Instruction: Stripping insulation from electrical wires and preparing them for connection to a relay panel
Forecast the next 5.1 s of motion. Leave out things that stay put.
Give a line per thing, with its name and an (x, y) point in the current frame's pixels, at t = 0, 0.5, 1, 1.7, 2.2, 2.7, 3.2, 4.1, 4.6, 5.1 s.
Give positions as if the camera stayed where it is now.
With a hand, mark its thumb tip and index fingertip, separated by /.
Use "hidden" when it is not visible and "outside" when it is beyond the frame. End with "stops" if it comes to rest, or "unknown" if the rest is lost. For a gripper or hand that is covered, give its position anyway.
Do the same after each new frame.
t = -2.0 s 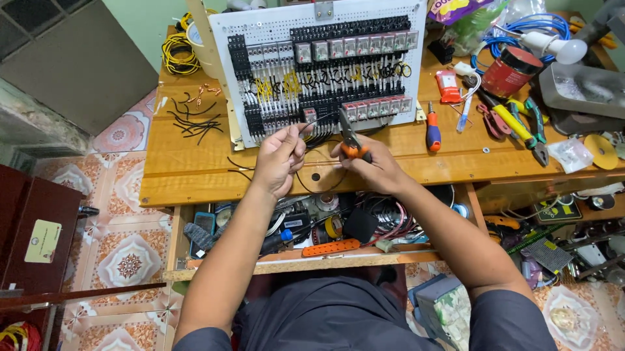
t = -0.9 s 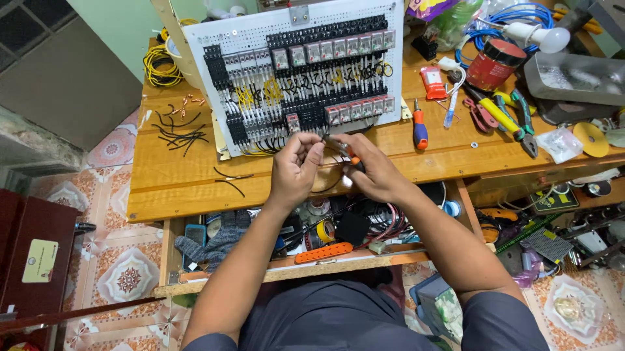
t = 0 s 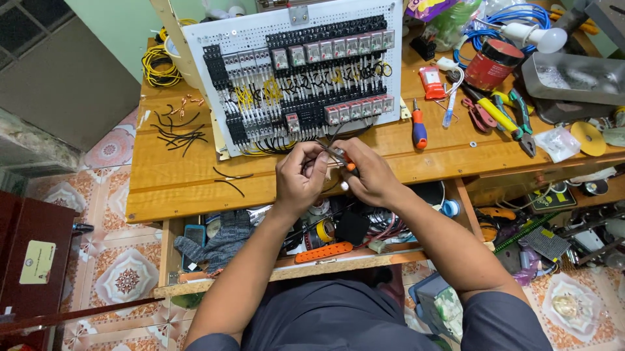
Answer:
orange-handled wire cutters: (344, 161) (342, 158) (336, 167) (335, 165) (356, 160) (360, 154) stops
long black wire: (330, 183) (338, 143) (319, 160) (317, 159) (329, 174) (331, 181) (322, 171) (332, 180) stops
short black insulation piece: hidden hidden hidden hidden hidden hidden hidden hidden (369, 121) (365, 139)
left hand: (324, 154)/(324, 154) (323, 155)/(330, 158) (336, 163)/(320, 168) (332, 161)/(317, 161) (298, 140)/(305, 142) (327, 163)/(326, 167) (337, 177)/(327, 171) (326, 163)/(324, 159) (319, 158)/(318, 154) (324, 162)/(322, 160)
right hand: (341, 170)/(332, 145) (347, 167)/(334, 140) (329, 174)/(323, 156) (336, 182)/(322, 149) (352, 179)/(352, 146) (333, 171)/(333, 152) (330, 170)/(331, 169) (343, 160)/(338, 159) (378, 126)/(367, 124) (375, 127)/(374, 121)

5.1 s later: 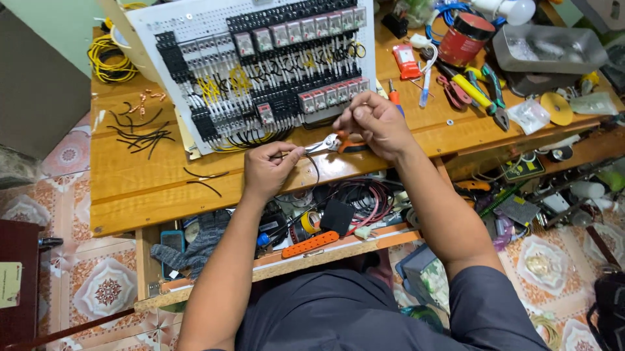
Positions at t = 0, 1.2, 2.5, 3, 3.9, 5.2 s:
orange-handled wire cutters: (339, 143) (339, 143) (334, 143) (337, 143) (334, 139) (314, 151)
long black wire: (315, 171) hidden (309, 165) (281, 133) (312, 149) (309, 177)
short black insulation piece: (344, 125) (133, 149) (150, 163) stops
left hand: (304, 151)/(301, 149) (299, 164)/(298, 156) (286, 140)/(292, 146) (269, 135)/(275, 135) (263, 138)/(265, 137) (292, 148)/(294, 143)
right hand: (354, 111)/(352, 105) (161, 152)/(137, 145) (346, 146)/(347, 123) (348, 157)/(344, 128) (330, 155)/(332, 143) (325, 164)/(311, 136)

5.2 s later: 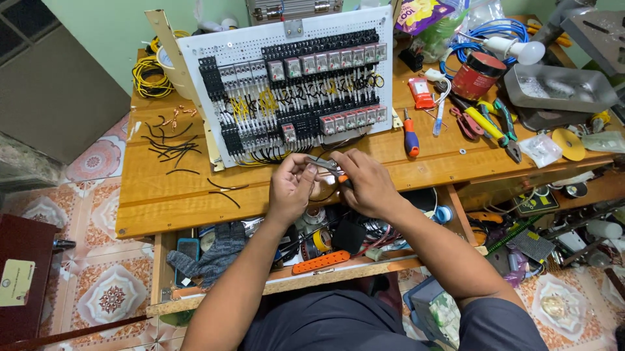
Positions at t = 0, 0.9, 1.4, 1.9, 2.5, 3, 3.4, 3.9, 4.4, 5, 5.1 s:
orange-handled wire cutters: (335, 171) (331, 179) (332, 173) (351, 168) stops
long black wire: (327, 195) (311, 171) (319, 197) (324, 189) (325, 192) (326, 186) (328, 191) (329, 190) (325, 186) (328, 193) (327, 193)
left hand: (313, 166)/(315, 162) (323, 172)/(306, 177) (316, 166)/(309, 166) (316, 171)/(318, 167) (325, 184)/(324, 180) (337, 194)/(329, 179) (339, 184)/(318, 178) (339, 181)/(309, 178) (324, 174)/(324, 169) (334, 184)/(329, 175) (335, 185)/(328, 176)
right hand: (343, 185)/(331, 156) (336, 198)/(322, 166) (341, 192)/(325, 159) (344, 185)/(348, 155) (335, 188)/(333, 170) (331, 187)/(334, 185) (336, 183)/(340, 182) (340, 181)/(343, 179) (331, 176)/(331, 172) (330, 181)/(330, 178) (331, 182)/(330, 180)

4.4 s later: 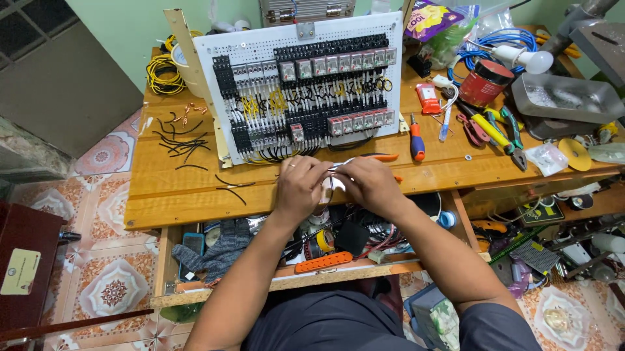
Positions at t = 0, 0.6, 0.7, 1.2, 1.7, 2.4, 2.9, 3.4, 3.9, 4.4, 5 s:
short black insulation piece: hidden hidden hidden hidden hidden (359, 166) (356, 166) (364, 165) (383, 142) (337, 133) hidden
left hand: (330, 173)/(331, 168) (340, 184)/(335, 174) (340, 184)/(334, 175) (342, 183)/(323, 177) (343, 181)/(313, 176) (331, 176)/(330, 173) (330, 172)/(330, 172) (330, 172)/(329, 171) (327, 170)/(325, 170) (331, 174)/(329, 168) (319, 172)/(308, 166)
right hand: (337, 176)/(337, 171) (336, 180)/(336, 178) (337, 181)/(336, 179) (339, 180)/(339, 179) (341, 179)/(341, 177) (362, 165)/(362, 166) (357, 167)/(356, 165) (367, 164)/(364, 164) (392, 145)/(385, 141) (343, 139)/(338, 128) (198, 156)/(201, 155)

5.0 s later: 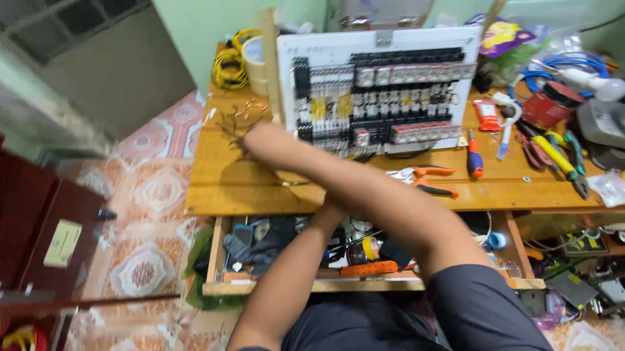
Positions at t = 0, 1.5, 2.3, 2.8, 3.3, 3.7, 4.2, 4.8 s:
orange-handled wire cutters: (417, 177) (417, 177) (433, 173) (490, 167) (416, 168) (406, 173) (400, 179) (399, 173)
long black wire: hidden (394, 186) (388, 203) (396, 178) (397, 178) (383, 196) (381, 197) (387, 195)
left hand: (374, 176)/(362, 169) (381, 168)/(383, 171) (356, 153)/(360, 151) (336, 147)/(338, 144) (351, 151)/(354, 146) (368, 159)/(368, 157) (383, 167)/(378, 165) (384, 167)/(384, 164)
right hand: (255, 148)/(257, 147) (433, 150)/(432, 150) (437, 192)/(436, 163) (478, 191)/(474, 145) (399, 180)/(396, 178) (401, 191)/(395, 158) (398, 190)/(389, 160) (397, 187)/(392, 157)

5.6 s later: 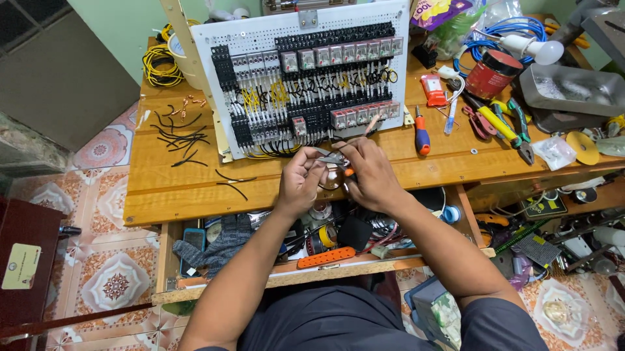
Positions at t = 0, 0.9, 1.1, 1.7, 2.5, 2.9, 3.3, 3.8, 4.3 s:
orange-handled wire cutters: (342, 165) (334, 172) (335, 171) (344, 158) (394, 140) stops
long black wire: (330, 188) (317, 163) (316, 162) (326, 178) (330, 179) (322, 175) stops
left hand: (322, 160)/(326, 160) (334, 168)/(315, 170) (331, 167)/(312, 170) (307, 146)/(310, 150) (326, 159)/(323, 163) (306, 148)/(306, 153) (314, 161)/(305, 167) (319, 167)/(309, 174) (318, 169)/(322, 166)
right hand: (347, 175)/(336, 145) (337, 190)/(326, 161) (337, 190)/(324, 160) (354, 177)/(338, 146) (330, 166)/(319, 147) (308, 147)/(312, 147) (324, 158)/(336, 157) (337, 164)/(348, 162) (331, 169)/(333, 165)

